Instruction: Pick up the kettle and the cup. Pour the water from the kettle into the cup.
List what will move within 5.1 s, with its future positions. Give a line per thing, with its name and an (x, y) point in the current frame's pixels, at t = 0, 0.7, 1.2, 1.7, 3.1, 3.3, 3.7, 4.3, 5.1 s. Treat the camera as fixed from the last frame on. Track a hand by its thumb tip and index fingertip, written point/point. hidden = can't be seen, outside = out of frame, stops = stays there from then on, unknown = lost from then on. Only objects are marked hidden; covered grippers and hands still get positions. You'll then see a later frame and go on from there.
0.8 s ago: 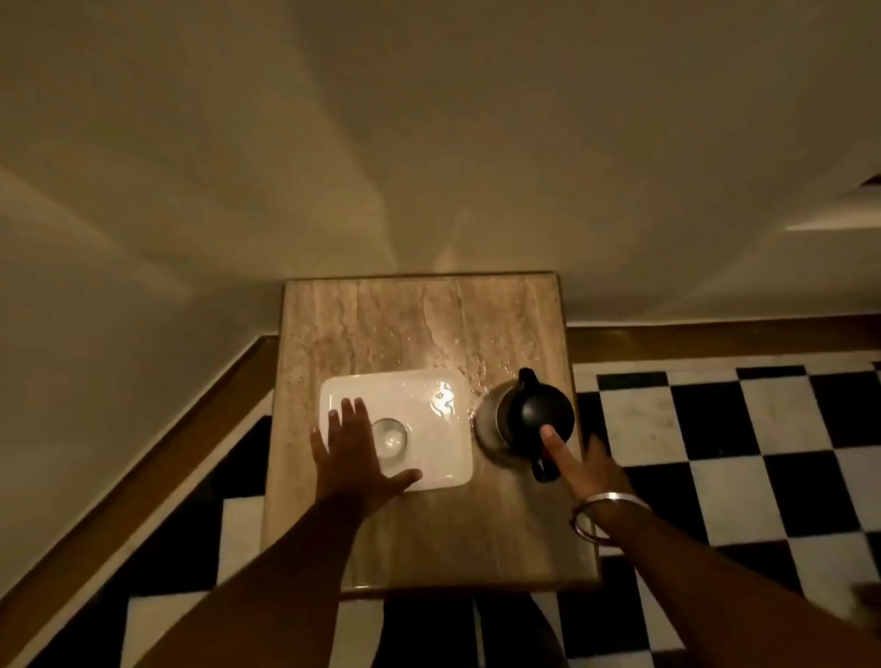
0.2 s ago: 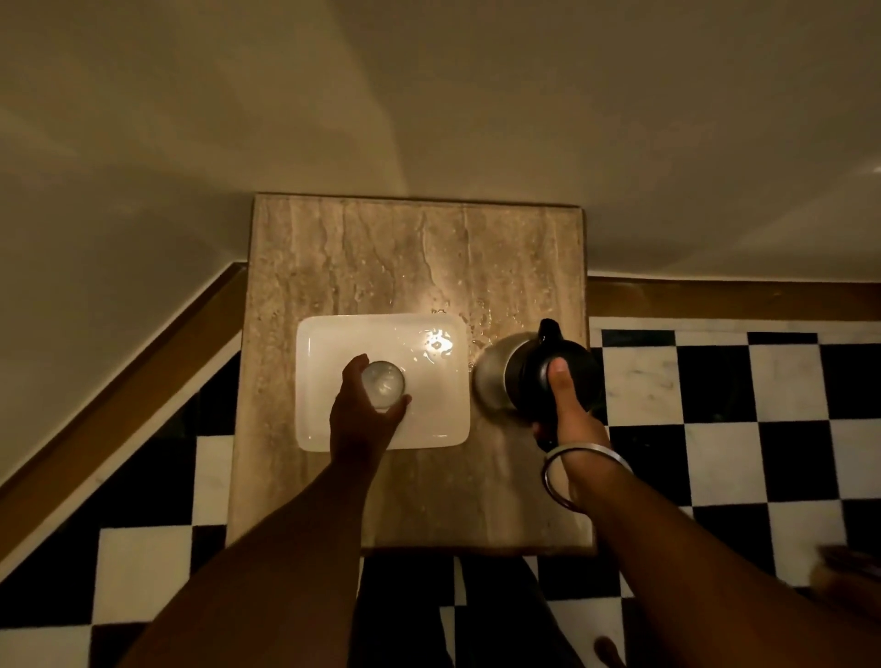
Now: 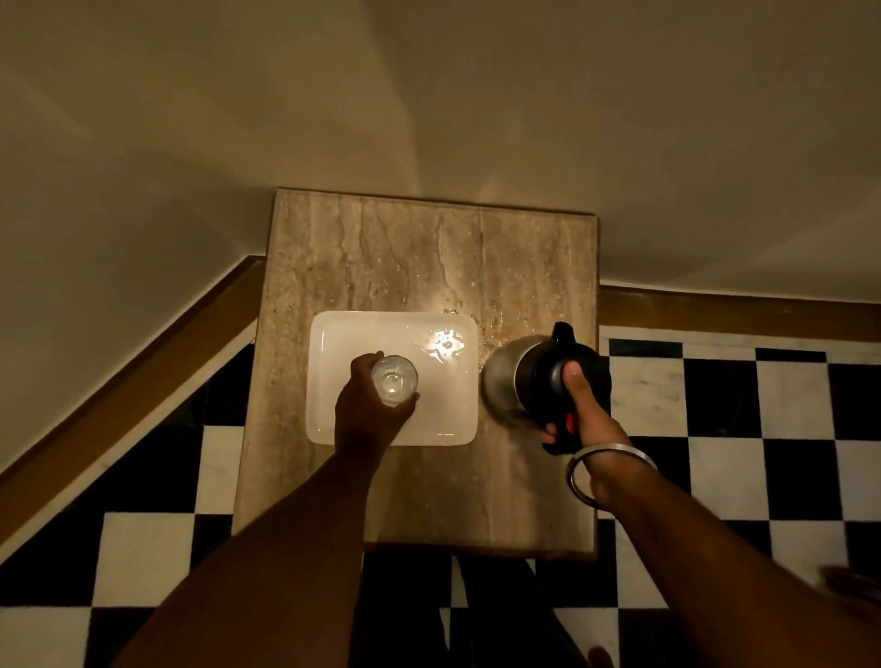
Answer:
small clear glass cup: (394, 381) (425, 370) (457, 316) hidden hidden hidden hidden hidden hidden
steel kettle with black lid: (548, 381) (634, 403) hidden hidden hidden hidden hidden hidden hidden
left hand: (424, 397)/(378, 358) (466, 394)/(415, 335) (529, 378)/(432, 225) unknown
right hand: (561, 370)/(554, 398) (669, 398)/(674, 451) unknown

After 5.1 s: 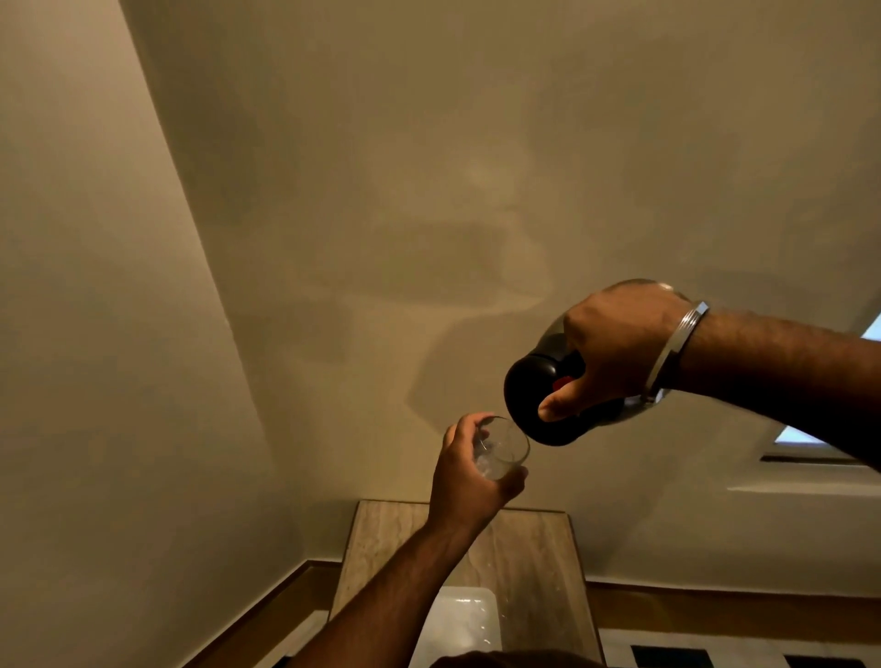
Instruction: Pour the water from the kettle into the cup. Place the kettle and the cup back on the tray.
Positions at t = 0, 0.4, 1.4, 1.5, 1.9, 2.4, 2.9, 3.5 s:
small clear glass cup: (498, 448) (499, 444) (493, 463) (491, 469) (471, 484) (462, 566) (443, 625) (442, 637)
steel kettle with black lid: (592, 372) (583, 369) (586, 460) (572, 478) (553, 508) (568, 580) (549, 627) (550, 633)
left hand: (529, 468)/(491, 416) (528, 465)/(493, 413) (524, 488)/(491, 434) (519, 495)/(487, 443) (500, 507)/(465, 460) (485, 588)/(458, 545) (460, 650)/(437, 604) (455, 661)/(433, 616)
right hand: (538, 414)/(590, 367) (532, 409)/(584, 364) (566, 388)/(610, 426) (567, 401)/(592, 450) (601, 449)/(586, 479) (605, 577)/(579, 604) (587, 641)/(554, 658) (595, 651)/outside

